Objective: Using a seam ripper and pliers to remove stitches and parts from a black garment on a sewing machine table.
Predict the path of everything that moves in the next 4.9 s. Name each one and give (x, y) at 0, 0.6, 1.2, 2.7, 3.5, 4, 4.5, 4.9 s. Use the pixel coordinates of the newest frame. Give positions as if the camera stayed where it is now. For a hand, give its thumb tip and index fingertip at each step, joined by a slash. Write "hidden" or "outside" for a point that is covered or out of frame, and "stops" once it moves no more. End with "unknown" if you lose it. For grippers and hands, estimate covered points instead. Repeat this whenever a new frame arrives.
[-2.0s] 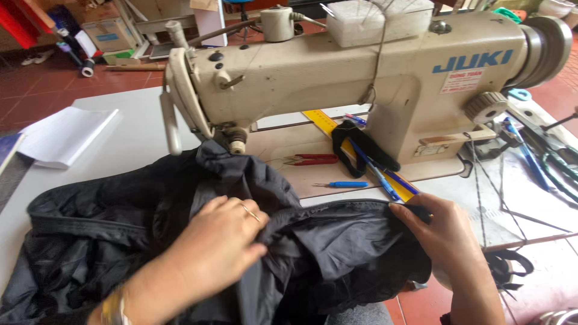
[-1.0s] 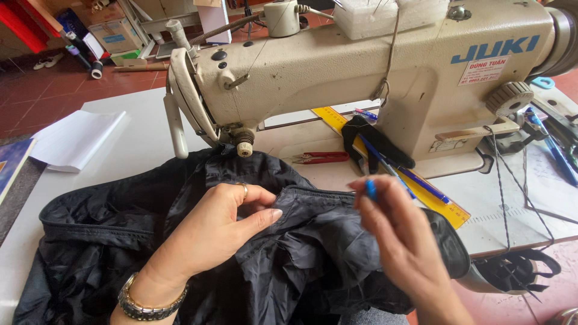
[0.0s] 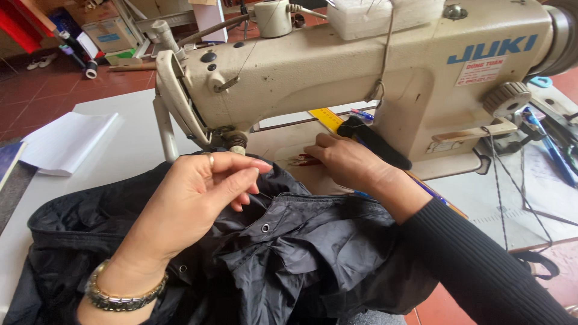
black zippered jacket: (235, 248) (237, 251) (243, 251) (237, 261) (242, 258) (331, 238) (331, 238) (282, 241)
red thread snips: (308, 161) (360, 170) (307, 202) (309, 195) (371, 194) (564, 261) outside (431, 201)
left hand: (256, 174)/(271, 171) (271, 189)/(274, 184) (278, 188)/(276, 187) (278, 184)/(273, 190) (329, 203)/(330, 204) (274, 214)/(286, 182) (259, 211)/(272, 182) (271, 226)/(275, 197)
right hand: (332, 163)/(306, 154) (354, 181)/(350, 200) (297, 212)/(299, 194) (295, 200)/(300, 194) (331, 212)/(322, 208) (523, 259)/(514, 249) outside (429, 204)/(421, 177)

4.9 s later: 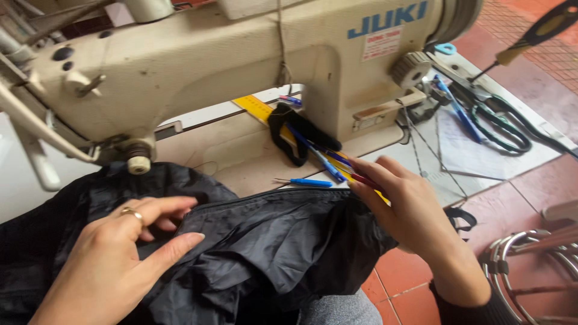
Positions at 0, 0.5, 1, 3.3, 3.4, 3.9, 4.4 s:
black zippered jacket: (212, 253) (163, 272) outside outside outside outside (312, 293)
red thread snips: (363, 179) (308, 167) (314, 170) stops
left hand: (193, 242)/(195, 207) (136, 267)/(123, 291) outside (50, 276)/(73, 248) (41, 276)/(66, 241) outside/(306, 308) outside
right hand: (355, 185)/(345, 159) (294, 178)/(286, 155) (177, 312)/(161, 287) (355, 244)/(339, 275) (332, 305)/(328, 318) (332, 302)/(333, 321) (392, 240)/(363, 233)

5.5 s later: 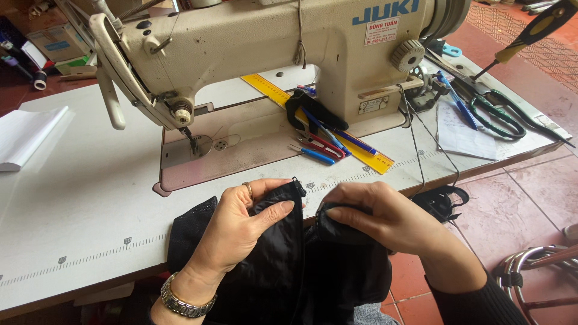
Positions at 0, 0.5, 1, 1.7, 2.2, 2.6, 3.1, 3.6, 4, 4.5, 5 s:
black zippered jacket: (294, 266) (293, 267) (287, 273) (290, 276) (281, 275) (285, 269) (268, 255) (222, 216) (155, 208) (164, 197) (251, 249)
left hand: (294, 205)/(297, 186) (292, 206)/(300, 188) (295, 214)/(304, 207) (298, 216)/(302, 211) (286, 205)/(300, 197) (297, 208)/(301, 205) (280, 169)/(273, 182) (179, 90)/(188, 96) outside outside (151, 153)/(156, 159)
right hand: (328, 213)/(329, 223) (316, 214)/(319, 219) (314, 226)/(321, 229) (311, 207)/(315, 213) (305, 208)/(306, 212) (317, 202)/(310, 197) (349, 217)/(353, 207) (252, 307)/(260, 236) outside/(159, 272) (282, 220)/(257, 218) (338, 262)/(350, 254)

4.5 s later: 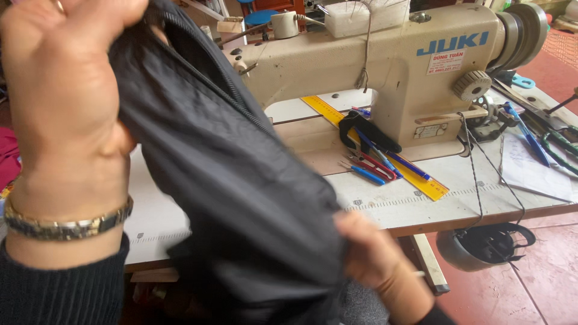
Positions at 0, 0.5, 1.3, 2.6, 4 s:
black zippered jacket: (244, 185) (298, 248) (299, 269) (285, 256) (272, 276)
left hand: (156, 1)/(103, 36) (228, 152)/(230, 157) (222, 183)/(226, 183) (212, 192)/(222, 189) (244, 201)/(242, 226)
right hand: (330, 224)/(306, 220) (378, 278)/(391, 273) (393, 303)/(390, 308) (500, 238)/(500, 241) (262, 218)/(266, 223)

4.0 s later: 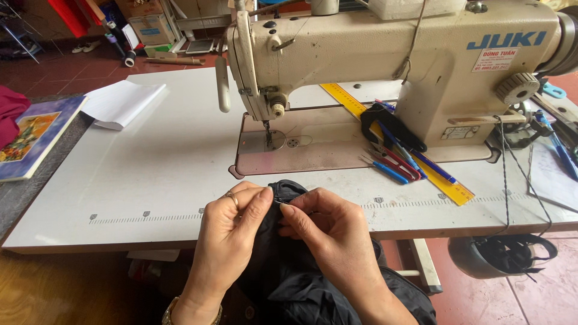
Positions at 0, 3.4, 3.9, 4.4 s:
black zippered jacket: (294, 275) (333, 258) (320, 259) (269, 262)
right hand: (285, 211)/(288, 216) (466, 280)/(452, 280) (451, 285)/(450, 281) (458, 280)/(442, 271)

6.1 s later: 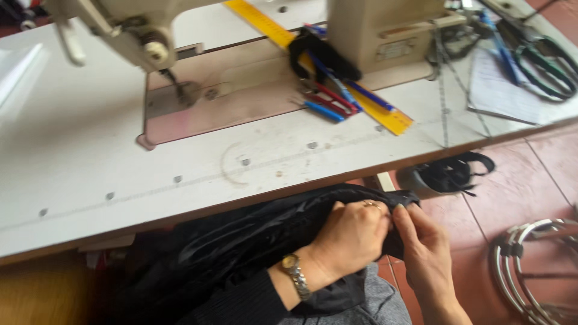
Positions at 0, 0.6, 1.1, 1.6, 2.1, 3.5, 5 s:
black zippered jacket: (253, 248) (235, 262) (295, 259) (277, 261) (286, 266) (315, 246) hidden
left hand: (387, 219)/(380, 228) (363, 227)/(356, 242) (284, 239)/(275, 258) (50, 312)/outside outside (249, 225)/(260, 225) unknown
right hand: (398, 209)/(397, 233) (375, 213)/(374, 238) (426, 201)/(415, 207) unknown

